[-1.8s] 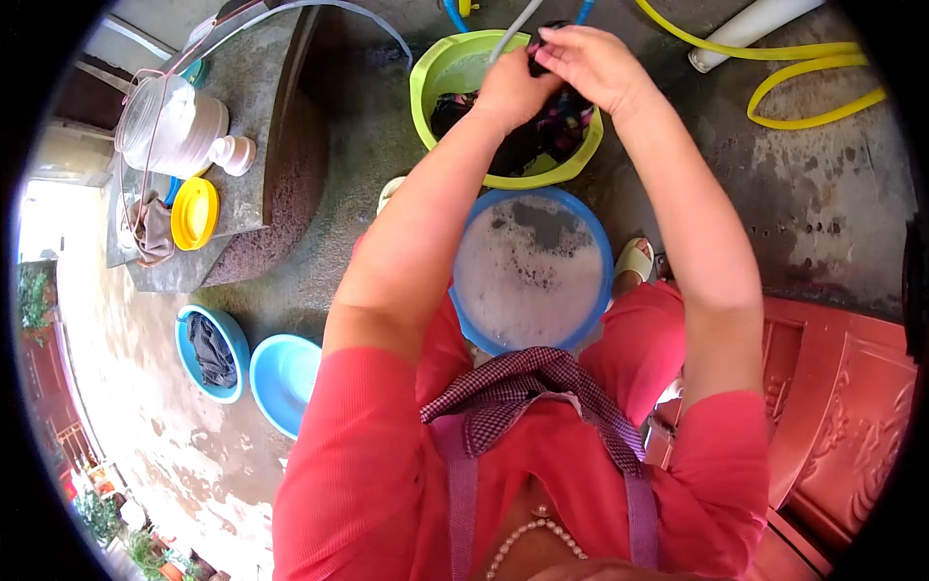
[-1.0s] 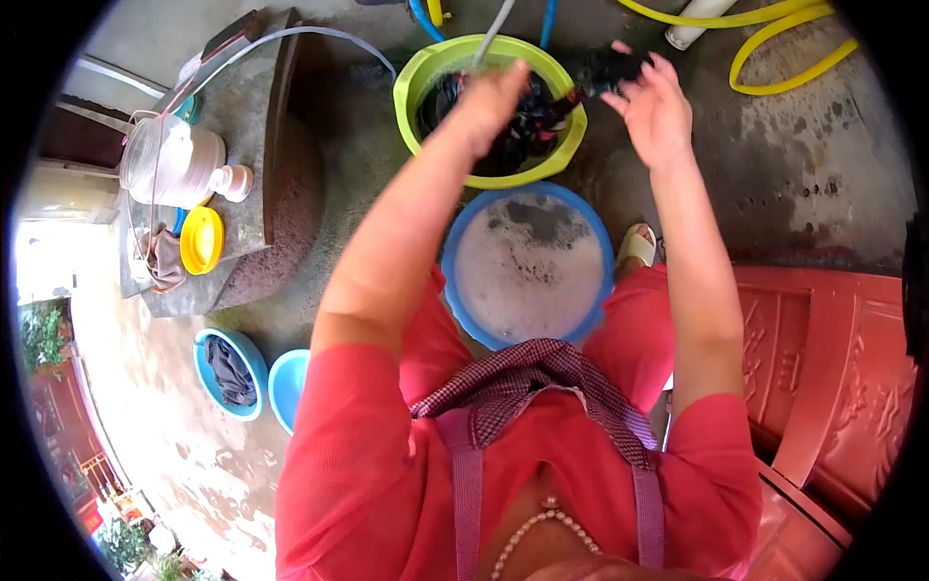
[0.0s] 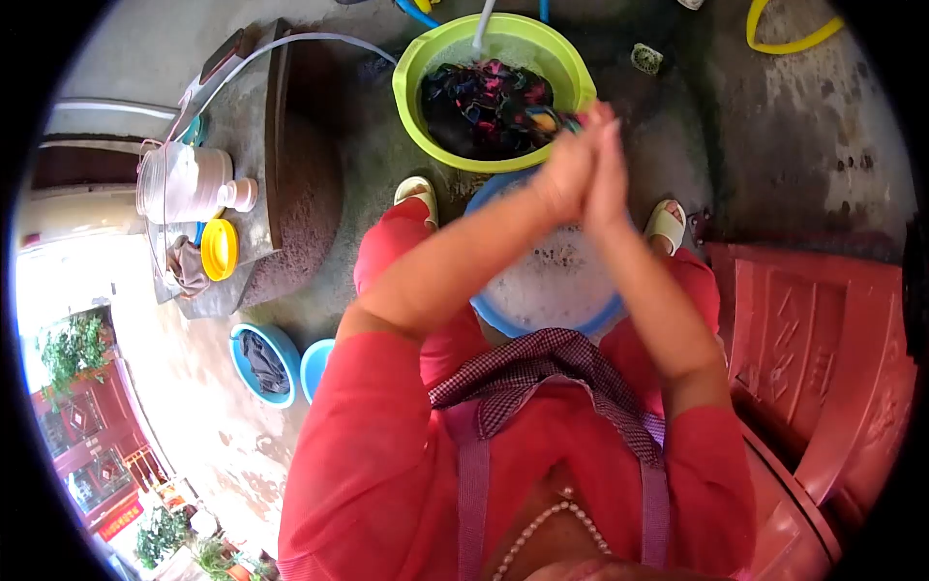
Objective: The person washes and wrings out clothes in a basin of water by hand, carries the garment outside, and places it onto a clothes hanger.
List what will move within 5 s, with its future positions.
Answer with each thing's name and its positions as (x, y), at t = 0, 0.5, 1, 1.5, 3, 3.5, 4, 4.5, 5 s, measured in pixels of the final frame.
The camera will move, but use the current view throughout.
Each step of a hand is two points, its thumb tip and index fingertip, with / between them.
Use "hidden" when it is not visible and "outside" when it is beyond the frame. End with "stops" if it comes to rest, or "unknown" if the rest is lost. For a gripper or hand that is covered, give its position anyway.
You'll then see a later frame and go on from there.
black garment with colorful floral print: (493, 107) (496, 109) (493, 105) (505, 102) (531, 106) (539, 112) (532, 107) (541, 111) (544, 107)
left hand: (593, 115)/(607, 123) (573, 95)/(595, 100) (559, 79)/(552, 119) (559, 72)/(584, 100) (499, 60)/(512, 62) (475, 55)/(511, 56) (447, 56)/(502, 58) (459, 60)/(514, 53) (483, 57)/(506, 55)
right hand: (616, 123)/(593, 106) (585, 127)/(579, 101) (703, 106)/(659, 86) (648, 110)/(614, 109) (618, 117)/(610, 109) (613, 124)/(607, 110) (628, 112)/(618, 111) (652, 99)/(637, 92) (638, 108)/(628, 103)

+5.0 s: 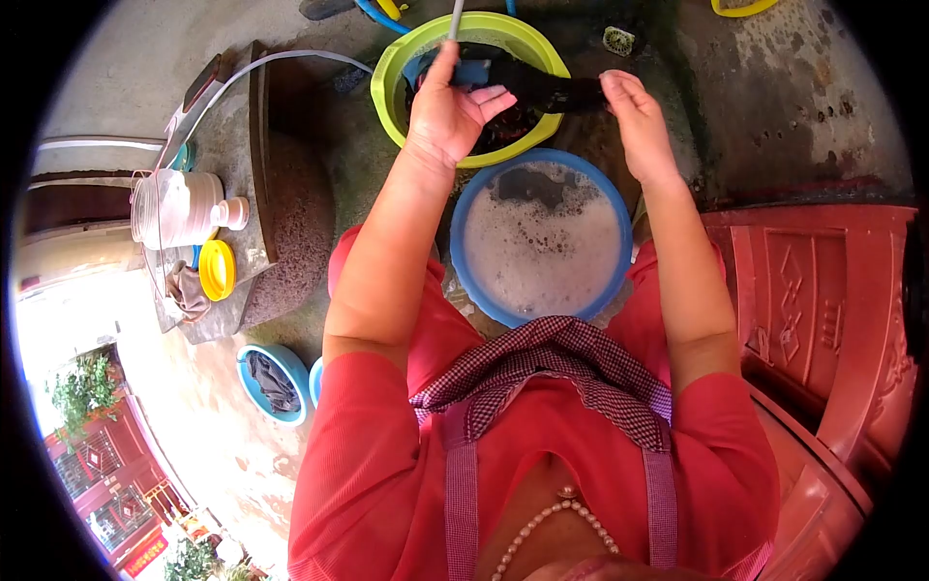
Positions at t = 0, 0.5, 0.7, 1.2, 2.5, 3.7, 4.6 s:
black garment with colorful floral print: (515, 90) (518, 95) (517, 98) (479, 84) (484, 83) (456, 89) (459, 101)
left hand: (450, 50)/(473, 46) (492, 64)/(491, 66) (488, 62)/(489, 68) (508, 80)/(527, 118) (548, 97)/(554, 100) (549, 96)/(552, 92) (534, 100)/(560, 108)
right hand: (607, 79)/(597, 77) (630, 61)/(603, 68) (608, 76)/(601, 74) (668, 64)/(649, 65) (654, 85)/(622, 36) (556, 144)/(551, 103) (553, 110)/(540, 97)

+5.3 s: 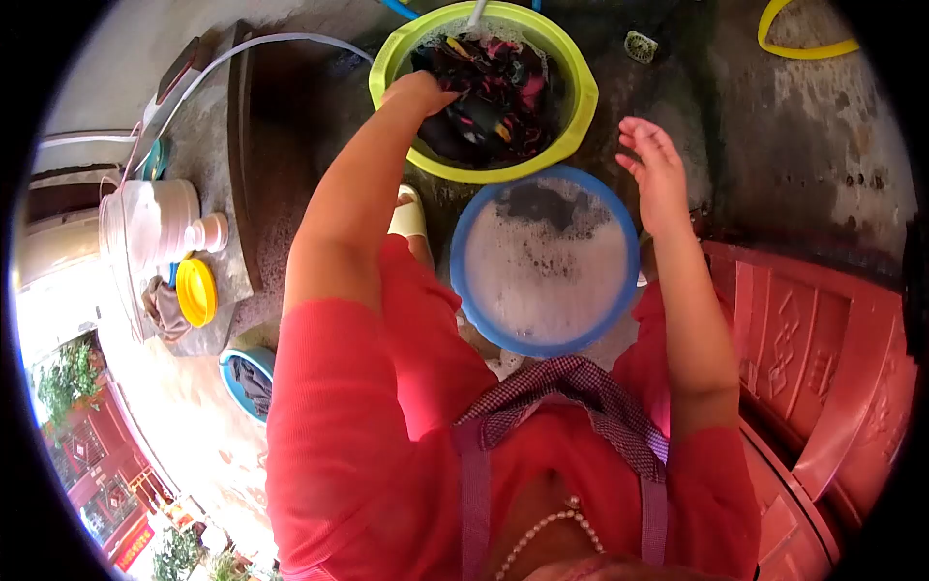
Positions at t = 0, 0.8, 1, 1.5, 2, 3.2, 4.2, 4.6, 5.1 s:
black garment with colorful floral print: (486, 99) (469, 100) (466, 98) (451, 94) (424, 89) (431, 98) (429, 89) (450, 94) (448, 107)
left hand: (461, 90)/(433, 88) (429, 126)/(433, 118) (427, 133)/(433, 122) (422, 100)/(418, 83) (417, 71)/(416, 58) (373, 81)/(367, 74) (415, 85)/(412, 76) (429, 116)/(414, 111) (466, 170)/(459, 158)
right hand: (642, 127)/(629, 122) (519, 134)/(498, 113) (510, 146)/(506, 128) (526, 76)/(495, 70) (450, 97)/(467, 79) (479, 124)/(486, 107) (460, 45)/(454, 33) (515, 67)/(521, 45) (503, 123)/(484, 95)

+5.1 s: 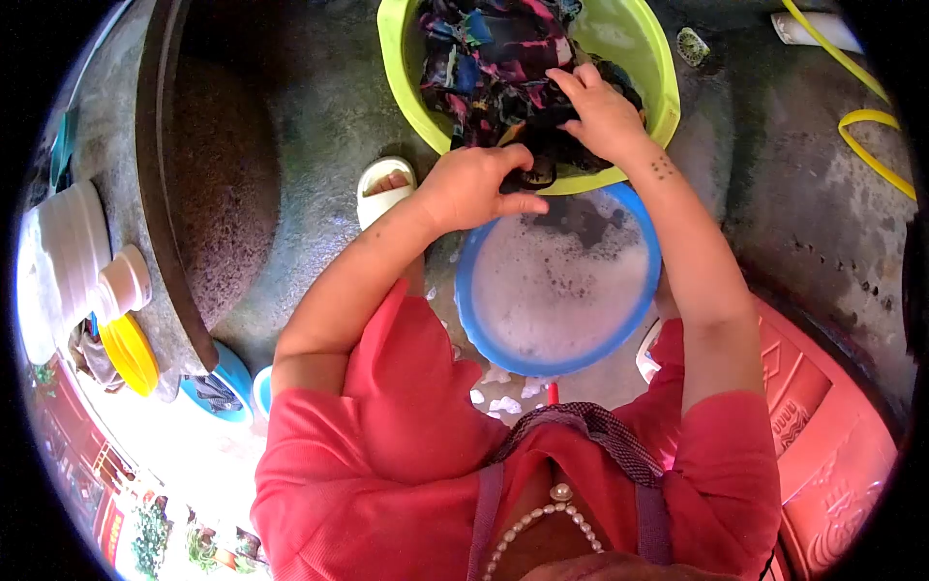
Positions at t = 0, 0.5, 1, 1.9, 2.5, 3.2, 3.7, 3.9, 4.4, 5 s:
black garment with colorful floral print: (508, 80) (529, 86) (550, 83) (489, 78) (514, 68) (523, 67) (701, 96) (669, 85) (591, 66) (555, 78)
left hand: (533, 193)/(518, 166) (544, 181)/(501, 153) (429, 65)/(399, 45) (359, 48)/(369, 32) (488, 125)/(478, 77) (500, 158)/(485, 118) (491, 158)/(468, 151) unknown
right hand: (571, 120)/(557, 75) (667, 119)/(663, 93) (750, 47)/(753, 9) (550, 125)/(560, 99) (530, 158)/(499, 104) (551, 147)/(552, 112) unknown

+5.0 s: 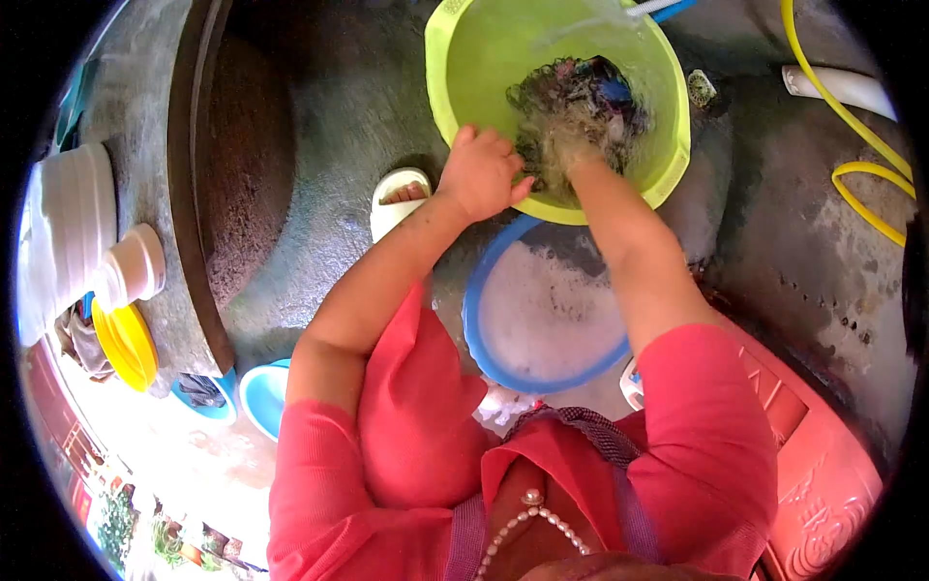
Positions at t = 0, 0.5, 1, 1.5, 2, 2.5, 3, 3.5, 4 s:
black garment with colorful floral print: (578, 110) (567, 121) (736, 143) (573, 120) (573, 94) (550, 83) (586, 131) hidden hidden
right hand: (548, 154)/(536, 124) (596, 186)/(564, 161) unknown

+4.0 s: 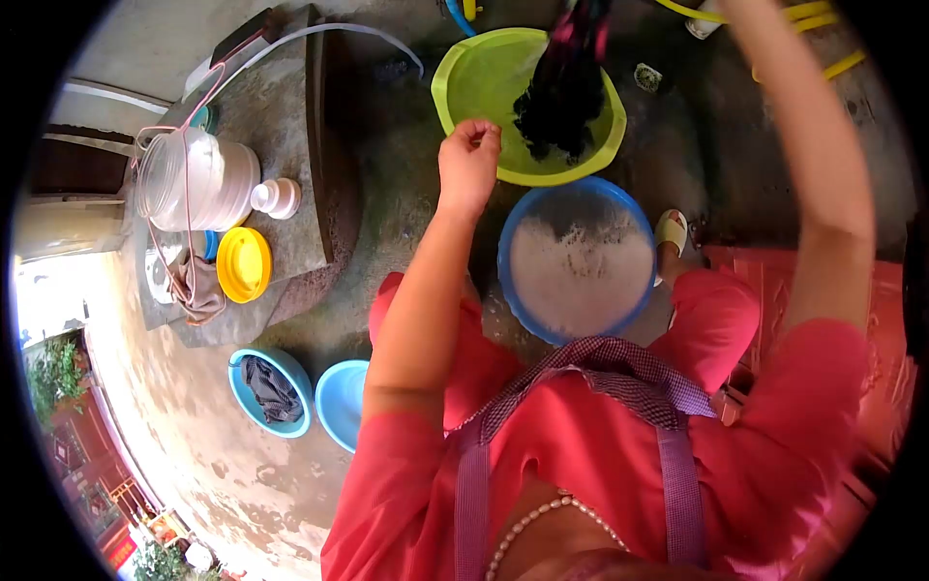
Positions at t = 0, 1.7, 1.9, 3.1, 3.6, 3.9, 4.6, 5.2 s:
black garment with colorful floral print: hidden hidden hidden (559, 73) (520, 90) (520, 94) (561, 98) (567, 49)

